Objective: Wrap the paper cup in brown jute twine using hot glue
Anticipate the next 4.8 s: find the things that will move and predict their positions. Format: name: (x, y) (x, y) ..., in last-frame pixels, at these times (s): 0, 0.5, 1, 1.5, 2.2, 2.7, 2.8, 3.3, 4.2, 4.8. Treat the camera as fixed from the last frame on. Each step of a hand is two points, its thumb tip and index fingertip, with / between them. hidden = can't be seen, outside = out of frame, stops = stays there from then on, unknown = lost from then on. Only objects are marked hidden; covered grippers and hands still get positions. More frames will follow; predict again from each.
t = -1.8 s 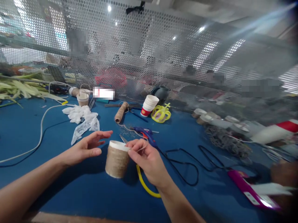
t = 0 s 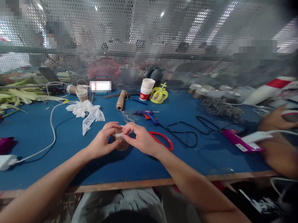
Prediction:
twine-wrapped paper cup: (122, 142) (120, 143) (120, 145) (121, 143) (133, 153) (124, 138) (123, 137) (120, 130) stops
blue hot glue gun: (149, 115) (149, 115) (149, 115) (149, 115) (149, 115) (146, 115) (147, 115) (141, 119) (139, 132) (139, 133)
loose strand of jute twine: (129, 120) (129, 119) (129, 120) (125, 118) (116, 129) (113, 124) (113, 124) (115, 115) stops
left hand: (121, 140)/(122, 137) (121, 138)/(120, 138) (121, 140)/(120, 139) (120, 136)/(119, 138) (124, 151)/(122, 151) (119, 137)/(116, 139) (118, 137)/(115, 139) (116, 131)/(114, 134) stops
right hand: (123, 136)/(125, 137) (124, 133)/(125, 135) (123, 134)/(125, 135) (122, 133)/(123, 134) (110, 122)/(117, 125) (146, 116)/(147, 115) (147, 116)/(148, 114) (135, 127)/(134, 128) (135, 135)/(140, 139) (135, 135)/(140, 140)

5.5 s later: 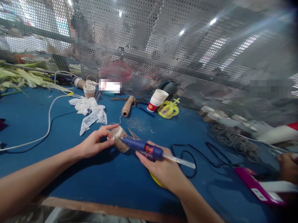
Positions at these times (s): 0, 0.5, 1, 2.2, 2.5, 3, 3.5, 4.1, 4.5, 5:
twine-wrapped paper cup: (120, 140) (121, 141) (121, 140) (121, 141) (121, 140) (121, 140) (121, 141) (121, 147) (122, 152) (120, 154)
blue hot glue gun: (144, 149) (147, 147) (148, 143) (147, 142) (147, 143) (148, 142) (148, 138) (149, 126) (150, 131) (150, 131)
loose strand of jute twine: (120, 122) (120, 122) (120, 122) (119, 122) (120, 121) (120, 121) (120, 122) (119, 124) (114, 125) (132, 119)
left hand: (114, 141)/(112, 143) (114, 142)/(112, 144) (114, 142)/(112, 144) (114, 142)/(111, 145) (114, 142)/(112, 144) (113, 142)/(111, 144) (113, 143)/(111, 145) (113, 146)/(110, 148) (114, 150)/(111, 152) (114, 148)/(110, 150)
right hand: (138, 150)/(143, 156) (142, 147)/(137, 150) (141, 148)/(138, 147) (140, 146)/(136, 145) (140, 146)/(137, 147) (140, 146)/(139, 150) (139, 143)/(146, 153) (147, 127)/(151, 132) (132, 131)/(131, 132) (128, 131)/(128, 134)

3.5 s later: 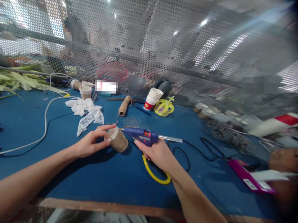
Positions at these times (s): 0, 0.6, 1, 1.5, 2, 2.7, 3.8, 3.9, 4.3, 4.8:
twine-wrapped paper cup: (118, 140) (118, 146) (118, 151) (117, 152) (118, 157) (118, 160) (118, 154) (117, 155) (115, 158) (114, 158)
blue hot glue gun: (143, 136) (145, 124) (145, 129) stops
loose strand of jute twine: (117, 121) (115, 123) (110, 125) (126, 118) (129, 123) (131, 126) (126, 128) (122, 128) (118, 130) (117, 130)
left hand: (110, 142)/(108, 144) (110, 144)/(107, 147) (111, 149)/(108, 151) (110, 147)/(107, 149) (110, 149)/(108, 153) (107, 151)/(107, 154) (110, 153)/(114, 143) (112, 155)/(114, 145) (115, 151)/(113, 152) (115, 152)/(112, 153)
right hand: (136, 141)/(142, 150) (144, 125)/(148, 130) (128, 129)/(127, 131) (123, 129)/(124, 132) (125, 134)/(126, 135) (125, 136)/(127, 140) (123, 145)/(127, 146) (121, 146)/(124, 148) (118, 148)/(120, 152) (118, 149)/(118, 149)

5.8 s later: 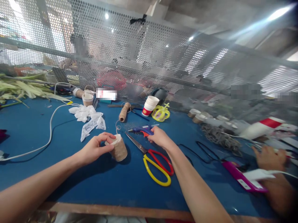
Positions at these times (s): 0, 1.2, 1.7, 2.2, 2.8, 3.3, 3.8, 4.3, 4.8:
blue hot glue gun: (144, 131) (140, 148) (142, 146) (143, 147) (144, 142) (143, 147) (144, 146) (144, 141) (144, 142)
right hand: (148, 137)/(147, 133) (134, 155)/(143, 169) (136, 153)/(145, 168) (136, 154)/(146, 169) (138, 149)/(148, 164) (136, 154)/(146, 170) (137, 154)/(144, 165) (138, 148)/(146, 160) (138, 150)/(140, 157)

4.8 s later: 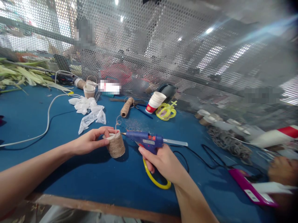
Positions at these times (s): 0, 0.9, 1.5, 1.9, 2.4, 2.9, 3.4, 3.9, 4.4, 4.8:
blue hot glue gun: (146, 140) (147, 143) (147, 144) (146, 145) (147, 142) (146, 142) (142, 148) (146, 141) (152, 123) (147, 125)
right hand: (139, 147)/(140, 155) (139, 150)/(141, 157) (138, 151)/(142, 159) (137, 152)/(141, 159) (139, 148)/(142, 156) (139, 150)/(143, 157) (134, 156)/(135, 162) (139, 149)/(144, 159) (147, 127)/(150, 132) (143, 122)/(151, 130)

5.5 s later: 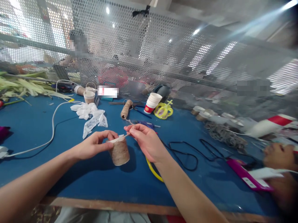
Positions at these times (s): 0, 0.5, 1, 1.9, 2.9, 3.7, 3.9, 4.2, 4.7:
twine-wrapped paper cup: (120, 151) (120, 153) (120, 153) (120, 156) (121, 154) (117, 154) (117, 154) (116, 155) (113, 158)
loose strand of jute twine: (130, 123) (131, 126) (130, 125) (128, 125) (131, 125) (126, 127) (125, 127) (126, 127) (123, 129)
left hand: (115, 142)/(112, 145) (113, 143)/(110, 146) (112, 143)/(109, 146) (111, 144)/(107, 147) (113, 148)/(113, 144) (118, 149)/(114, 149) (118, 148)/(116, 147) (118, 148)/(116, 146) (118, 151)/(113, 154)
right hand: (130, 129)/(131, 131) (131, 134)/(132, 137) (130, 135)/(131, 138) (128, 136)/(130, 140) (130, 140)/(135, 142) (125, 141)/(129, 144) (124, 141)/(129, 144) (124, 142)/(129, 145) (120, 148)/(125, 150)

